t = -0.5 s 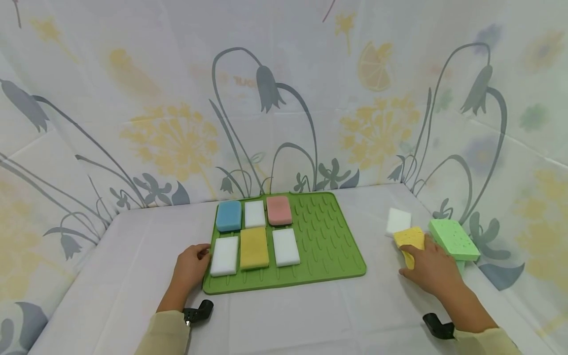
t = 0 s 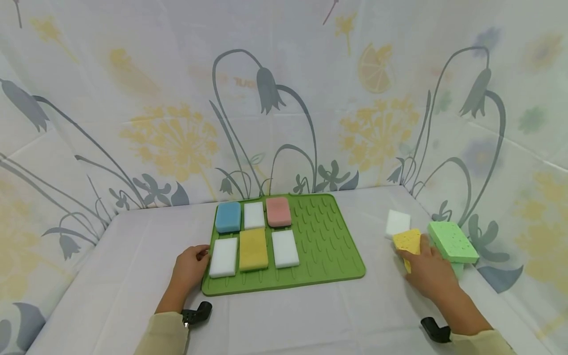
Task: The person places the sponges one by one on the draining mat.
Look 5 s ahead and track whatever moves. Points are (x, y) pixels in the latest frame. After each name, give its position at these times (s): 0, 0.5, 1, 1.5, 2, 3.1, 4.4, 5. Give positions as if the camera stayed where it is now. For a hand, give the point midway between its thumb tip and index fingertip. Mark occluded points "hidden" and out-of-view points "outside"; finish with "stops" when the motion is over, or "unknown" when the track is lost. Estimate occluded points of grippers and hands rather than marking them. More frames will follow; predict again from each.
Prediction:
yellow wavy-edged sponge: (411, 248) (408, 246) (399, 237) (382, 228) (370, 221) (334, 209) (307, 205) (302, 206)
right hand: (404, 262) (403, 258) (392, 247) (377, 238) (364, 231) (330, 216) (303, 210) (297, 211)

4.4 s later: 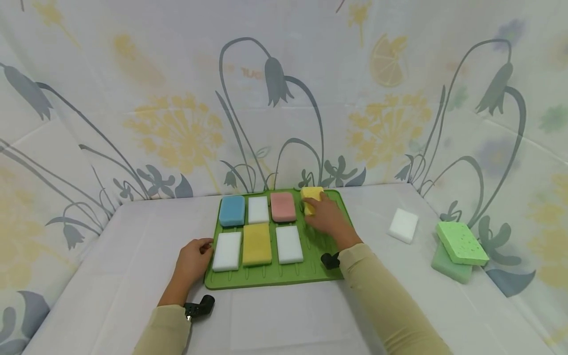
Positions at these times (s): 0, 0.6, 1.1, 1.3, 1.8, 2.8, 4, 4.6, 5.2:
right hand: (308, 206) (302, 207) (302, 206) (301, 206) (302, 207) (325, 208) (372, 221) (386, 225) (391, 227)

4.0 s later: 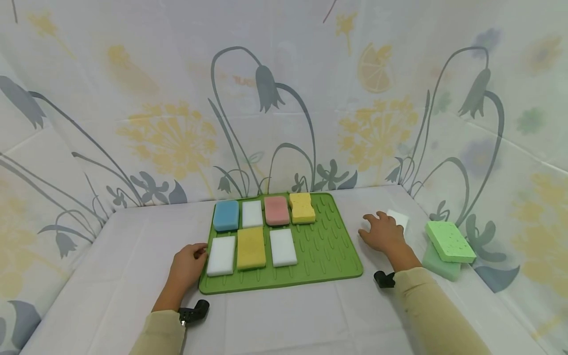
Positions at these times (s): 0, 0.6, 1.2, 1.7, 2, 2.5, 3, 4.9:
white rectangular sponge: (398, 222) (398, 222) (395, 223) (389, 222) (383, 221) (374, 220) (364, 222) (322, 234)
right hand: (364, 222) (378, 226) (383, 228) (379, 227) (373, 227) (364, 228) (357, 230) (318, 244)

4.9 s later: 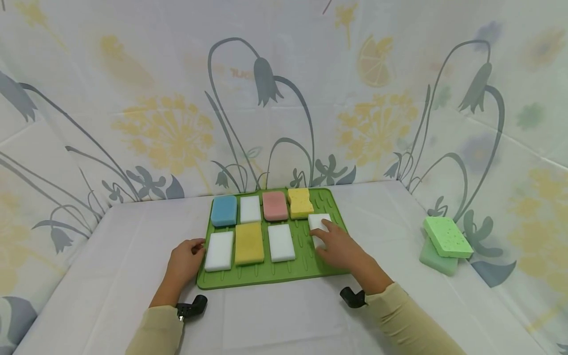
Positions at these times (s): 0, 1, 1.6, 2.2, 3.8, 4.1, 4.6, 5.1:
white rectangular sponge: (320, 230) (308, 237) stops
right hand: (316, 240) (303, 246) (302, 248) (303, 245) (362, 231) (379, 231) (405, 234) (421, 236)

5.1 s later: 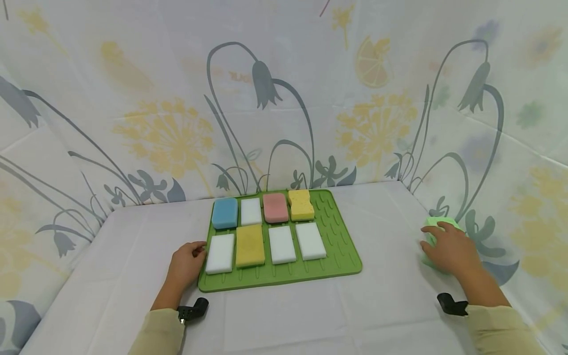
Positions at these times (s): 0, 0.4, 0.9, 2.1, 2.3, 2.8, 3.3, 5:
bright green porous sponge: (448, 237) (447, 236) (446, 236) (433, 228) (423, 226) (402, 223) (386, 216) (341, 202)
right hand: (423, 237) (429, 239) (435, 242) (421, 236) (412, 235) (393, 231) (378, 225) (335, 210)

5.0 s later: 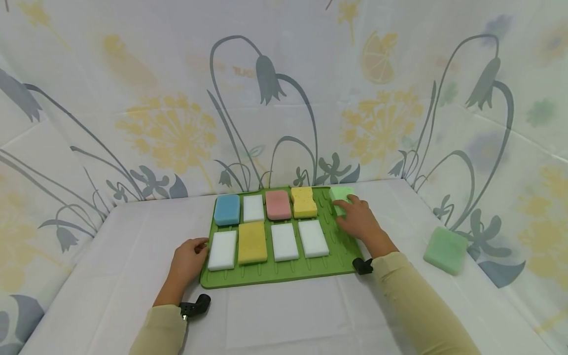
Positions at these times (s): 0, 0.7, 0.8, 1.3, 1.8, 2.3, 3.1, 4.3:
bright green porous sponge: (344, 200) (331, 198) (330, 198) stops
right hand: (338, 208) (326, 205) (325, 205) (323, 201) (323, 206) (323, 207) (336, 210) (381, 227)

